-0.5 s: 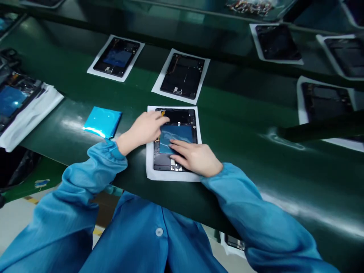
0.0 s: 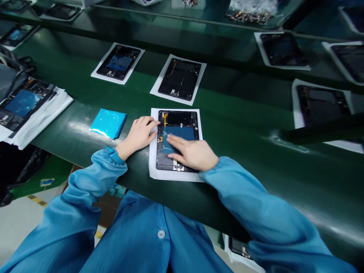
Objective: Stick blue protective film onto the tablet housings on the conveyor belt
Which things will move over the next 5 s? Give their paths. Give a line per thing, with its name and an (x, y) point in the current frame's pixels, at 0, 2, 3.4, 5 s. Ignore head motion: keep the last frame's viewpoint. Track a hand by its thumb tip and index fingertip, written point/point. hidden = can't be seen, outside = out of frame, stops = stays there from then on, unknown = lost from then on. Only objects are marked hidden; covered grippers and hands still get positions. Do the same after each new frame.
black tablet housing on white sheet: (180, 78) hidden (186, 145) (186, 145)
blue protective film: hidden hidden (98, 164) (68, 207)
right hand: (168, 153)/(166, 139) (184, 101)/(181, 104) (79, 200)/(84, 169) (88, 181)/(92, 177)

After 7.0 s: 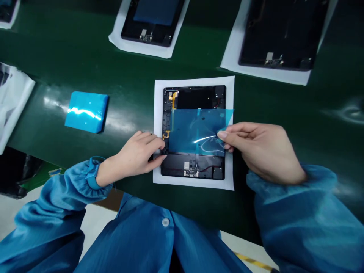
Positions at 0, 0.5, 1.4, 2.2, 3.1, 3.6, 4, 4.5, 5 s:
black tablet housing on white sheet: (194, 133) (194, 133) (194, 133) (194, 133) (194, 133) (194, 133) (194, 133) (189, 131) (241, 31)
blue protective film: (199, 132) (198, 135) (197, 135) (196, 134) (197, 128) (189, 129) (189, 129) (188, 128) (239, 30)
left hand: (163, 153)/(160, 151) (164, 152)/(165, 149) (164, 152)/(165, 149) (163, 151)/(165, 149) (180, 126)/(194, 118) (164, 133)/(164, 110) (167, 104)/(164, 98) (178, 77)/(175, 83) (142, 1)/(127, 5)
right hand: (214, 133)/(220, 135) (215, 138)/(221, 142) (214, 138)/(220, 142) (212, 138)/(216, 140) (202, 136)/(196, 130) (175, 151)/(170, 130) (193, 138)/(190, 120) (223, 137)/(224, 119) (263, 45)/(248, 70)

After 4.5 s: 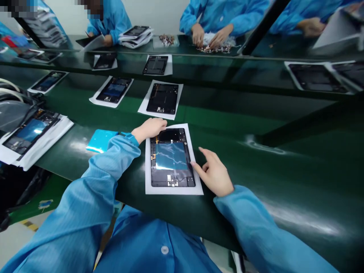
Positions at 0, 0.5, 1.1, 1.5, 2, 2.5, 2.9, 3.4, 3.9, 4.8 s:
black tablet housing on white sheet: (171, 157) (192, 109) (203, 98) (160, 109) stops
black tablet housing on white sheet: (163, 99) (163, 99) (156, 127) (151, 145) (165, 162) stops
blue protective film: (171, 155) (191, 108) (202, 98) (189, 104) stops
blue protective film: hidden hidden hidden hidden hidden (107, 142) (95, 172) (90, 216) (90, 223) (120, 200)
left hand: (164, 126)/(163, 128) (145, 95)/(138, 94) unknown
right hand: (192, 161)/(193, 151) (205, 115)/(204, 125) (196, 111)/(195, 112) (169, 142)/(159, 154) (183, 167)/(186, 161) (162, 187)/(160, 180) (89, 197)/(98, 172) unknown

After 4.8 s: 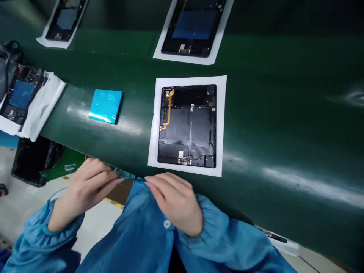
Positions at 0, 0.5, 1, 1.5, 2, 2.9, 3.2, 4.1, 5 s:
black tablet housing on white sheet: (187, 126) (187, 126) (187, 126) (187, 126) (187, 126) (187, 126) (187, 126) (187, 126) (179, 124)
blue protective film: (130, 177) (200, 122) (204, 131) (205, 131) (203, 131) (200, 129) (197, 129) (186, 125) (177, 121)
left hand: (117, 175)/(120, 177) (165, 132)/(167, 135) (171, 136)/(172, 137) (172, 136)/(173, 136) (171, 136)/(171, 136) (171, 134)/(172, 133) (186, 134)/(194, 132) (163, 93)/(167, 84) (176, 79)/(173, 85)
right hand: (154, 181)/(146, 183) (213, 125)/(217, 130) (217, 135)/(221, 139) (218, 136)/(221, 139) (218, 135)/(221, 139) (216, 132)/(217, 134) (237, 119)/(236, 119) (174, 140)/(173, 123) (181, 149)/(185, 126)

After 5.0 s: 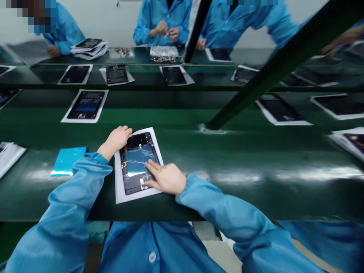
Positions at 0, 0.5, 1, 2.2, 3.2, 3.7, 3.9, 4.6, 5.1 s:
black tablet housing on white sheet: (138, 162) (135, 142) (143, 104) (95, 121) stops
blue protective film: (138, 161) (135, 143) (144, 106) (95, 121) stops
plastic-wrapped pack of blue films: hidden outside outside hidden outside (138, 108) (132, 142) (140, 176) (141, 175)
left hand: (132, 134)/(131, 138) (116, 109)/(119, 110) unknown
right hand: (146, 182)/(145, 163) (146, 143)/(146, 144) (147, 97)/(148, 93) unknown

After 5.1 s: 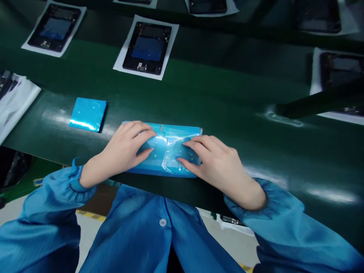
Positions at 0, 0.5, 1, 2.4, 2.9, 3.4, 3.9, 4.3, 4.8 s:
left hand: (149, 145)/(154, 136) (134, 135)/(140, 128) (138, 155)/(143, 146) (167, 151)/(169, 126) (168, 153)/(171, 125) (177, 163)/(175, 126) (175, 162)/(176, 126) (182, 164)/(186, 127) (182, 166)/(185, 129)
right hand: (180, 156)/(185, 147) (173, 151)/(178, 150) (188, 147)/(190, 143) (199, 162)/(195, 148) (202, 155)/(204, 159) (202, 154)/(205, 158) (197, 154)/(205, 158) (200, 156)/(204, 160) (202, 153)/(206, 159)

